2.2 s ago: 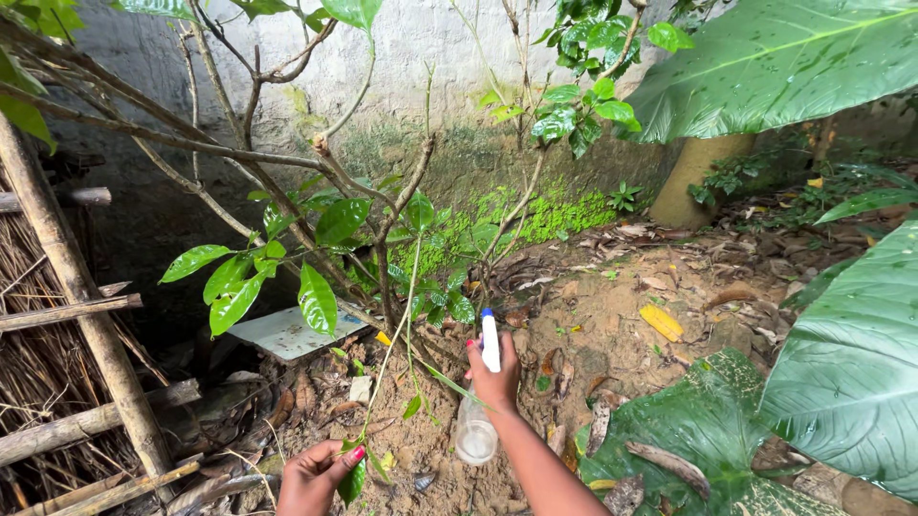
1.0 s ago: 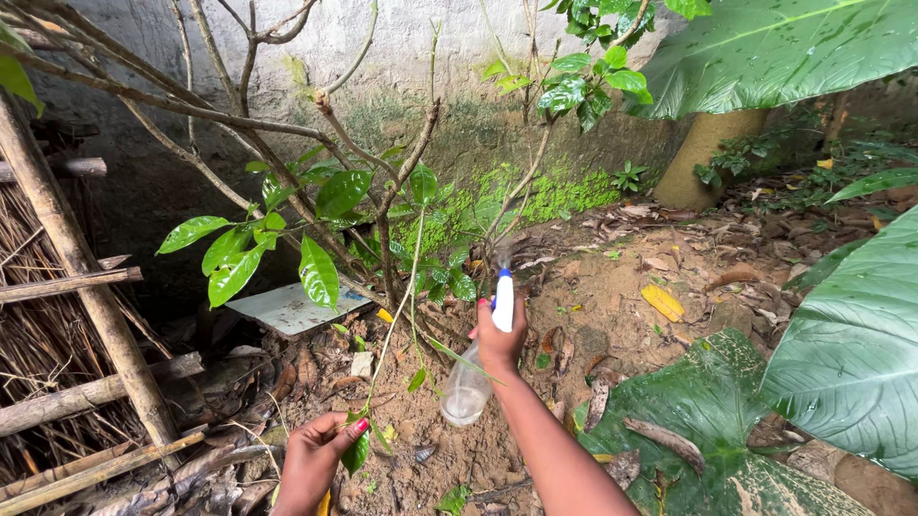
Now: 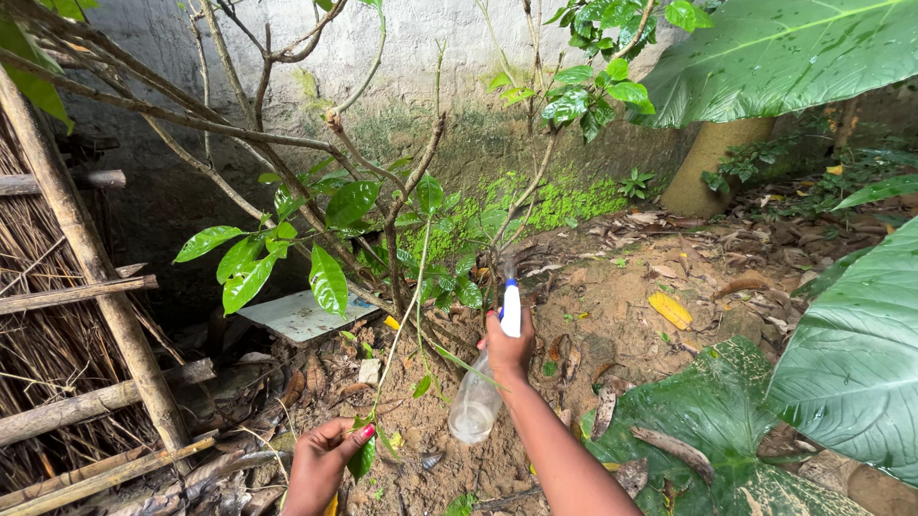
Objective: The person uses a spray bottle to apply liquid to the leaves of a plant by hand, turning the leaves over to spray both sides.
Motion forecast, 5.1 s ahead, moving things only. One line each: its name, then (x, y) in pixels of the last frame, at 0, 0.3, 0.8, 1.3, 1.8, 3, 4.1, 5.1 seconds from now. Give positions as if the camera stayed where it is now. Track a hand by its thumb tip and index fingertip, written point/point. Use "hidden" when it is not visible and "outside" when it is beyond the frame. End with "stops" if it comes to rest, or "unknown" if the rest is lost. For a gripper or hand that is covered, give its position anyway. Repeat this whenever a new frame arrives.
clear spray bottle with white and blue nozzle: (488, 373) (485, 375) (484, 380) (482, 382) (480, 384) (480, 389) (474, 395) (469, 389)
right hand: (489, 314)/(499, 313) (480, 316)/(489, 311) (478, 319)/(486, 316) (478, 320)/(485, 316) (468, 327)/(475, 321) (466, 328)/(475, 326) (458, 332)/(463, 325) (457, 326)/(463, 325)

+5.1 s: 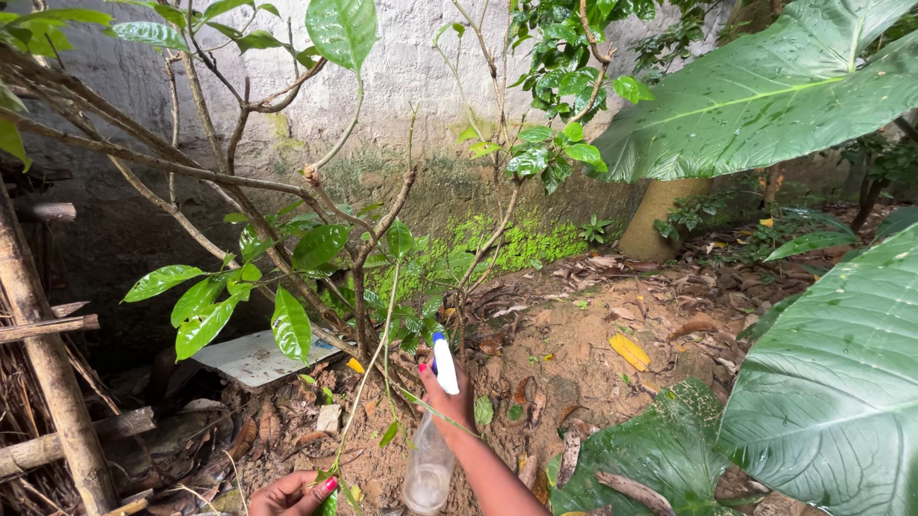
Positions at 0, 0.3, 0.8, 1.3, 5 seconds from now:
clear spray bottle with white and blue nozzle: (433, 434) (436, 428) (450, 416) (454, 415) (460, 332)
right hand: (422, 368)/(428, 367) (434, 362)/(440, 367) (450, 355)/(465, 361) (460, 352)/(478, 364) (475, 263)/(471, 266)

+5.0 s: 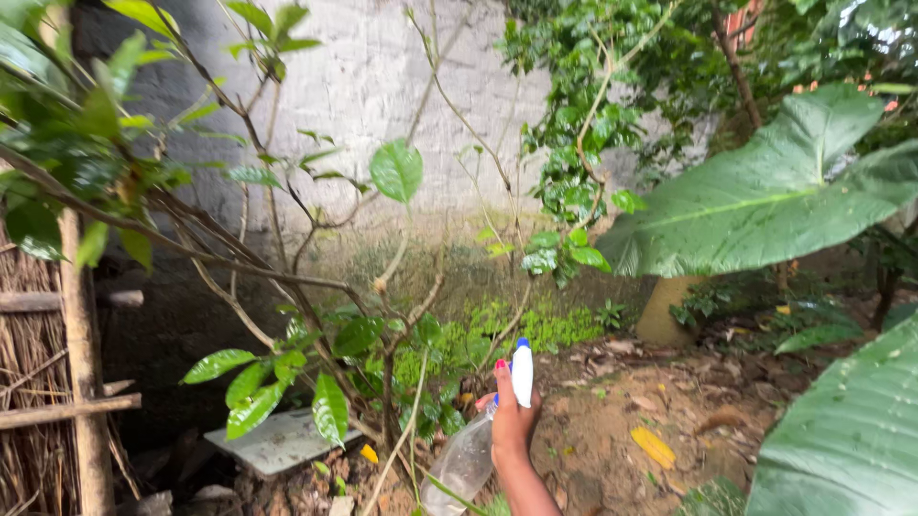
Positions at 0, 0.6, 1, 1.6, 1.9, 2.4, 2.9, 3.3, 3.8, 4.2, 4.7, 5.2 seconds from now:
clear spray bottle with white and blue nozzle: (483, 433) (509, 371) (510, 378) (528, 384) (540, 390) (556, 388) (548, 402) (526, 468) (464, 469) (456, 465) (449, 472) (455, 461)
curved stem with one large round leaf: (407, 222) (407, 222) (407, 222) (407, 222) (407, 222) (407, 222) (407, 222) (407, 222) (359, 346) (346, 358) (358, 358) (337, 387)
right hand: (499, 365)/(495, 367) (501, 285)/(503, 299) (504, 285)/(511, 302) (499, 294)/(511, 307) (503, 303)/(517, 314) (526, 303)/(540, 310) (512, 320)/(524, 329) (541, 379)/(543, 376) (458, 405)/(457, 406) (481, 396)/(483, 386) (484, 405)/(482, 399) (482, 403)/(482, 398)

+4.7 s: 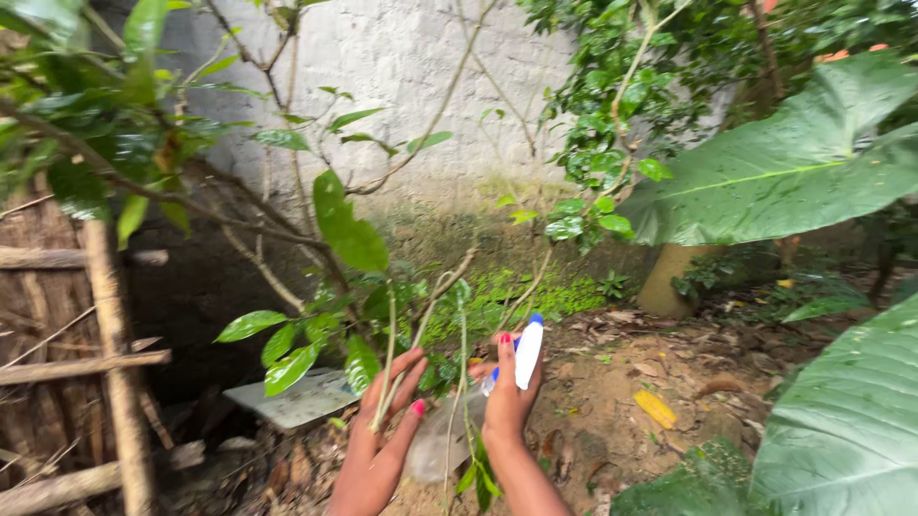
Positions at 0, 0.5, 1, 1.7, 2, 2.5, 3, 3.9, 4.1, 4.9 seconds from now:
clear spray bottle with white and blue nozzle: (476, 406) (483, 396) (487, 395) (512, 343) (523, 343) (550, 351) (512, 353) (425, 416) (432, 426) (388, 438)
curved stem with one large round leaf: (392, 301) (369, 330) (363, 339) (376, 327) (374, 323) (373, 328) (374, 320) (351, 287) (371, 272) (286, 282)
left hand: (420, 410)/(412, 355) (408, 416)/(407, 365) (401, 421)/(402, 377) (421, 367)/(415, 344) (422, 365)/(415, 341) (422, 366)/(415, 342) (407, 387)/(404, 356) (338, 397)/(364, 379) (367, 429)/(362, 438) (276, 376)/(297, 359)
right hand: (508, 345)/(505, 340) (508, 343)/(506, 339) (507, 341)/(508, 338) (498, 331)/(504, 310) (508, 323)/(510, 310) (549, 326)/(530, 320) (492, 335)/(492, 329) (392, 383)/(394, 345) (394, 390)/(400, 350) (335, 394)/(344, 347)

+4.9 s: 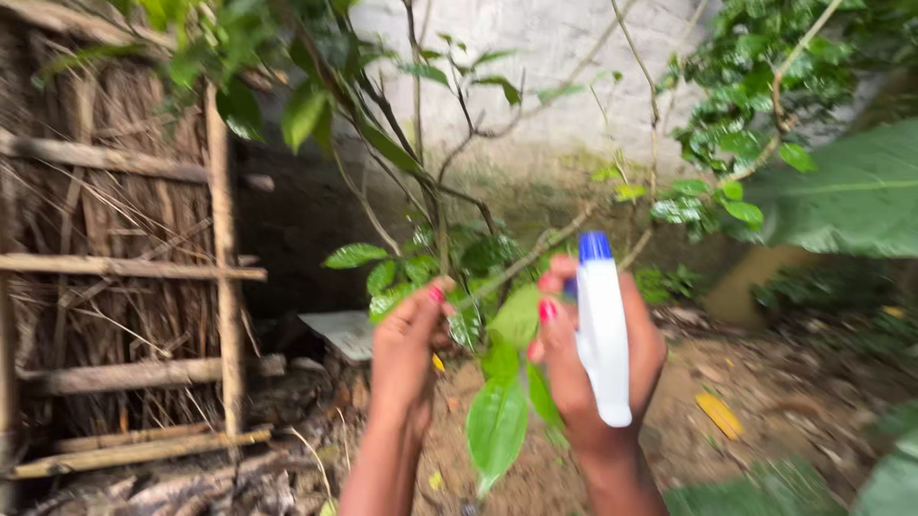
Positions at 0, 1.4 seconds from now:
clear spray bottle with white and blue nozzle: (595, 358) (562, 392)
curved stem with one large round leaf: (438, 215) (488, 208)
left hand: (438, 295)/(453, 285) (384, 286)/(483, 275)
right hand: (546, 311)/(554, 270) (534, 332)/(521, 295)

